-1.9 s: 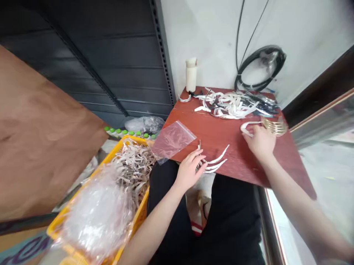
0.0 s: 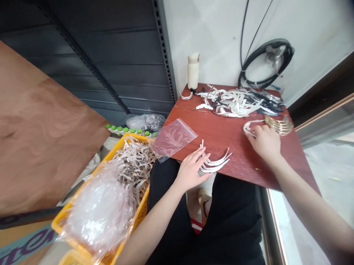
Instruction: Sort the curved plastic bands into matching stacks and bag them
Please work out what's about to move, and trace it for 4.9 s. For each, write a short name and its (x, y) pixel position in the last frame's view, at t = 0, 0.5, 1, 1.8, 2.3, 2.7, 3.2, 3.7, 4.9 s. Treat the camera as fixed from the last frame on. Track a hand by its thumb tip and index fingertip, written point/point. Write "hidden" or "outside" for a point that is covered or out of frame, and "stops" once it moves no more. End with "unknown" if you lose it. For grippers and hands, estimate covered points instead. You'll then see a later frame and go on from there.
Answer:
clear zip bag: (174, 138) (174, 138) (174, 138) (174, 138) (174, 138) (174, 138) (170, 138) (170, 139) (165, 144)
stack of white curved bands: (212, 166) (211, 166) (212, 166) (210, 165) (211, 168) (214, 158) (212, 157) (217, 162) (217, 167)
white curved band: (246, 129) (213, 156) (213, 162) hidden hidden hidden hidden hidden hidden
white curved band: (248, 128) (248, 128) (248, 126) (210, 161) hidden hidden hidden hidden hidden
left hand: (210, 173)/(210, 155) (209, 174)/(210, 151) (208, 173)/(211, 155) (208, 172)/(212, 155) (206, 169)/(210, 163) (207, 162)/(210, 149) (188, 128)/(182, 123) (185, 156)/(182, 144) (165, 161)/(166, 162)
right hand: (247, 132)/(251, 132) (222, 155)/(220, 157) (248, 129)/(252, 129) (216, 163)/(214, 163) (207, 181)/(209, 167) (216, 162)/(216, 159) (211, 160)/(209, 155) (218, 165)/(216, 162) (221, 175)/(214, 169)

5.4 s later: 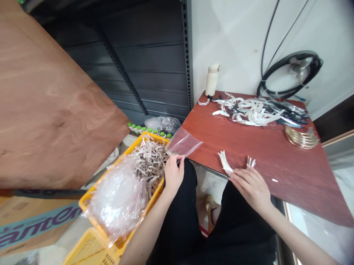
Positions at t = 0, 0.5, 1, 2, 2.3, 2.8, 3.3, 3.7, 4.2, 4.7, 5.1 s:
stack of white curved bands: (230, 172) (229, 172) (220, 167) (207, 167) (205, 167) (215, 166) (206, 167) (208, 167) (210, 164) (206, 165) (207, 161)
left hand: (182, 158)/(181, 158) (183, 159)/(182, 156) (185, 156)/(187, 156) (188, 154)/(188, 155) (188, 154)/(189, 155) (188, 155)/(187, 153) (191, 154)/(190, 152) (189, 155)/(194, 156) (184, 156)/(193, 151) (188, 154)/(192, 151) (187, 155)/(193, 151)
right hand: (235, 179)/(228, 173) (236, 181)/(230, 177) (222, 171)/(217, 166) (214, 173)/(207, 170) (213, 173)/(205, 170) (219, 172)/(213, 168) (214, 174)/(205, 170) (214, 172)/(206, 168) (215, 169)/(207, 164) (211, 169)/(203, 165) (212, 165)/(205, 161)

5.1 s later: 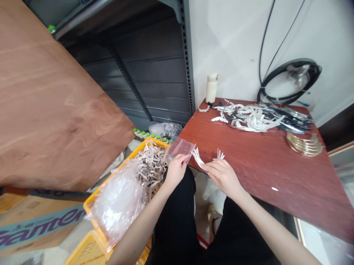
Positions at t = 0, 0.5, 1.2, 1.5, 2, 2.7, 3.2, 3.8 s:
clear zip bag: (179, 151) (180, 151) (184, 147) (190, 150) (190, 151) (194, 151) (194, 150) (197, 149)
stack of white curved bands: (204, 166) (204, 168) (203, 175) (207, 174) (209, 164) (204, 159) (205, 161) (199, 153)
left hand: (186, 160)/(192, 156) (187, 160)/(191, 158) (188, 161)/(192, 157) (192, 167)/(198, 163) (202, 168)/(208, 156) (202, 169)/(207, 160) (203, 169)/(208, 161) (205, 167)/(208, 159)
right hand: (208, 171)/(201, 166) (210, 173)/(202, 169) (210, 182)/(201, 178) (211, 178)/(204, 173) (209, 171)/(206, 160) (208, 166)/(205, 166) (216, 169)/(210, 165) (210, 170)/(209, 166)

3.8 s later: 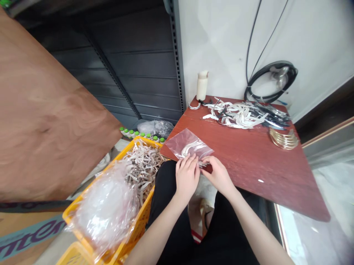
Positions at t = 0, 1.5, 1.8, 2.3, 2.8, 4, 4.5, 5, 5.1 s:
clear zip bag: (189, 147) (133, 184) (48, 243) outside outside hidden hidden hidden hidden
stack of white curved bands: (191, 151) (139, 200) (68, 249) hidden hidden hidden hidden hidden hidden
white curved band: hidden hidden hidden hidden hidden (204, 112) (193, 120) (183, 144) (181, 145)
left hand: (197, 165)/(200, 157) (99, 191)/(110, 185) outside unknown
right hand: (202, 168)/(202, 164) (158, 156)/(160, 148) (151, 168)/(152, 160) (139, 176)/(139, 171) (137, 182)/(140, 180) (207, 117)/(203, 116) (197, 126)/(195, 129) (185, 144)/(187, 140) (181, 143)/(184, 137)

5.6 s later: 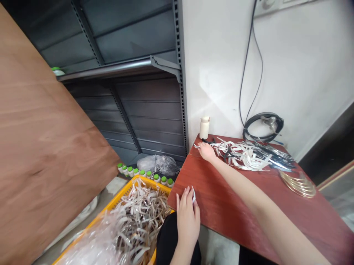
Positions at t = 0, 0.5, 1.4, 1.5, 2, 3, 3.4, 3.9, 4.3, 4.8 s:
black curved band: (205, 141) (205, 141) (205, 141) (205, 141) (205, 141) (205, 141) (205, 141) (205, 140) (202, 137) (196, 137)
left hand: (193, 203)/(195, 190) (192, 202)/(197, 198) (191, 200)/(194, 195) (191, 200)/(194, 195) (189, 201)/(192, 195) (188, 201)/(193, 198) (189, 201)/(192, 198) (190, 205)/(187, 194) (189, 203)/(189, 198) (189, 203)/(190, 200)
right hand: (199, 149)/(197, 146) (198, 148)/(199, 149) (198, 151)/(199, 148) (198, 151)/(199, 148) (199, 148)/(200, 144) (197, 149)/(199, 148) (207, 152)/(208, 151) (207, 141)/(209, 139) (203, 140)/(204, 137) (195, 141)/(197, 138)

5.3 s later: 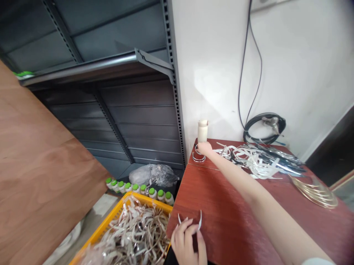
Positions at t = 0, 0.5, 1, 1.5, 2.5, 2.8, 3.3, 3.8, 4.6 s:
right hand: (196, 150)/(197, 146) (195, 151)/(198, 150) (200, 153)/(201, 155) (198, 161)/(198, 160) (197, 151)/(198, 150) (196, 147)/(198, 148) (197, 159)/(196, 158) (196, 159)/(194, 156) (195, 157)/(197, 159)

